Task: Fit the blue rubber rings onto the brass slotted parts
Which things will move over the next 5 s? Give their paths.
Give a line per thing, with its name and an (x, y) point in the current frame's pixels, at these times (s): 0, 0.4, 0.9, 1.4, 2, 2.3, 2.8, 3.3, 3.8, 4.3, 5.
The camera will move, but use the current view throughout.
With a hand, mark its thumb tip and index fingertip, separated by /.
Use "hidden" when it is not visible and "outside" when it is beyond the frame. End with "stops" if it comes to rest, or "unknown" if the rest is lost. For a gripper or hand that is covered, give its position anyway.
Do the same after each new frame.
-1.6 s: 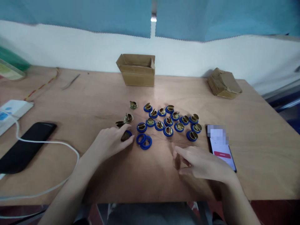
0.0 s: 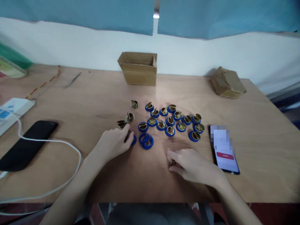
brass slotted part: (130, 117) (130, 117) (129, 114) (138, 126) (155, 147) (156, 151) (157, 150) (156, 154) stops
left hand: (131, 133)/(127, 134) (129, 121)/(128, 116) (130, 117)/(129, 109) (133, 125)/(139, 118) (155, 149)/(157, 143) (157, 154)/(156, 147) (157, 153)/(155, 146) (153, 148)/(154, 150) (153, 153)/(152, 154) (153, 155)/(152, 157) (151, 151)/(151, 154)
right hand: (173, 167)/(175, 167) (169, 165)/(174, 167) (158, 161)/(163, 165) (166, 148)/(165, 155) (163, 152)/(162, 158) (162, 153)/(162, 159) (162, 154)/(163, 161) (159, 160)/(158, 164) (159, 161)/(159, 166) (163, 159)/(159, 164) (159, 162)/(156, 158)

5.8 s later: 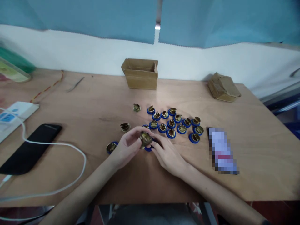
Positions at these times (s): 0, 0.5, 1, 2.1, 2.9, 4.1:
brass slotted part: (145, 138) (149, 146) (148, 145) (148, 143) (148, 147) (146, 143)
blue rubber ring: (150, 145) (153, 145) hidden (158, 136) (158, 138) (167, 135)
left hand: (142, 139)/(149, 133) (147, 148)/(153, 141) (147, 146)/(150, 142) (152, 149)/(158, 139) (148, 142)/(156, 138) (146, 136)/(151, 142)
right hand: (153, 148)/(148, 143) (152, 149)/(149, 137) (152, 150)/(147, 146) (161, 146)/(156, 143) (163, 145)/(158, 142) (171, 143)/(168, 139)

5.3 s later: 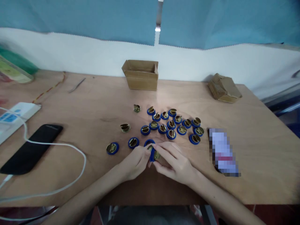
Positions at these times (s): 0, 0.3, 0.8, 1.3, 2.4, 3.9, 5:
brass slotted part: (155, 154) (156, 156) (161, 147) (158, 141) (159, 144) (158, 146) (158, 150)
blue rubber ring: (152, 154) (153, 155) (159, 144) (158, 140) (159, 143) (158, 144) (158, 147)
left hand: (153, 148)/(149, 168) (155, 148)/(148, 167) (157, 146)/(160, 148) (158, 144)/(158, 139) (158, 146)/(156, 140) (155, 142)/(157, 142) (156, 144)/(157, 145)
right hand: (157, 160)/(153, 146) (155, 162)/(151, 146) (160, 151)/(158, 138) (163, 145)/(158, 134) (166, 144)/(157, 136) (164, 146)/(159, 140) (163, 148)/(157, 147)

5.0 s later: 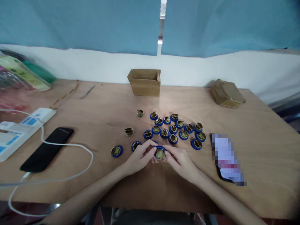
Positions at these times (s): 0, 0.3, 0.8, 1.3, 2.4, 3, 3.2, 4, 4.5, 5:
brass slotted part: (160, 154) (161, 153) (159, 154) (160, 153) (160, 150) (160, 151) (160, 152) (157, 146) (131, 130) (140, 126)
blue rubber ring: (160, 151) (161, 151) (159, 152) (160, 151) (159, 150) (160, 150) (160, 151) (157, 146) (133, 128) (141, 126)
left hand: (157, 148)/(159, 149) (157, 149)/(158, 149) (157, 149)/(160, 151) (157, 149)/(160, 147) (159, 157)/(161, 145) (158, 148)/(160, 149) (158, 149)/(158, 149) (158, 153)/(159, 140) (136, 128)/(137, 118) (140, 128)/(141, 123)

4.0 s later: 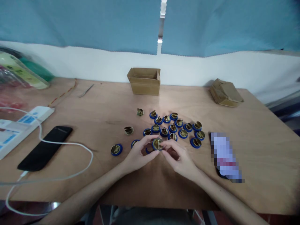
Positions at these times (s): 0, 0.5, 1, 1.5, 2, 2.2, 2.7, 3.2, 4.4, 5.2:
brass slotted part: (157, 144) (131, 128) (140, 125) stops
brass slotted part: (128, 130) (128, 130) (128, 130) (128, 130) (127, 131) (130, 126) (152, 152) (156, 150) (162, 148) (161, 150)
blue rubber ring: (157, 144) (133, 127) (141, 125) stops
blue rubber ring: hidden (153, 142) (153, 142) (157, 145) (160, 144) (160, 144) (163, 146) (164, 147) (161, 146) (161, 147)
left hand: (158, 151)/(159, 138) (136, 127)/(137, 116) (140, 127)/(141, 122) (130, 127)/(128, 123) (129, 125)/(128, 127) (129, 120)/(131, 120) (153, 138)/(156, 136) (160, 156)/(161, 142) (158, 146)/(159, 133) (157, 147)/(159, 139)
right hand: (164, 151)/(161, 146) (167, 149)/(163, 151) (161, 155)/(155, 149) (163, 152)/(152, 146) (160, 151)/(156, 148) (162, 151)/(157, 147) (166, 154)/(160, 152) (167, 155)/(162, 152) (170, 144)/(169, 135) (166, 148)/(164, 147)

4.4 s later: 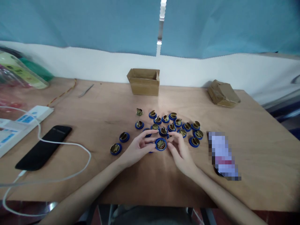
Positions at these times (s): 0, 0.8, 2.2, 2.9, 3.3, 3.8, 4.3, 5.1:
brass slotted part: (161, 144) (160, 147) (160, 145) (158, 144) (158, 143) (152, 137) (147, 131) (149, 135)
blue rubber ring: (160, 145) (160, 146) (160, 145) (159, 141) (158, 142) (152, 138) (146, 132) (149, 135)
blue rubber ring: (150, 149) (150, 149) (150, 149) (150, 149) (150, 149) (150, 149) (150, 148) (156, 152)
left hand: (158, 145)/(158, 132) (156, 146)/(158, 139) (160, 149)/(158, 137) (159, 146)/(161, 137) (161, 150)/(161, 137) (155, 143)/(154, 132) (151, 137)/(146, 128) (153, 141)/(149, 129)
right hand: (169, 143)/(168, 135) (165, 147)/(163, 146) (164, 146)/(161, 141) (167, 147)/(161, 142) (166, 147)/(164, 141) (183, 136)/(181, 138) (157, 156)/(152, 149) (157, 157)/(161, 158)

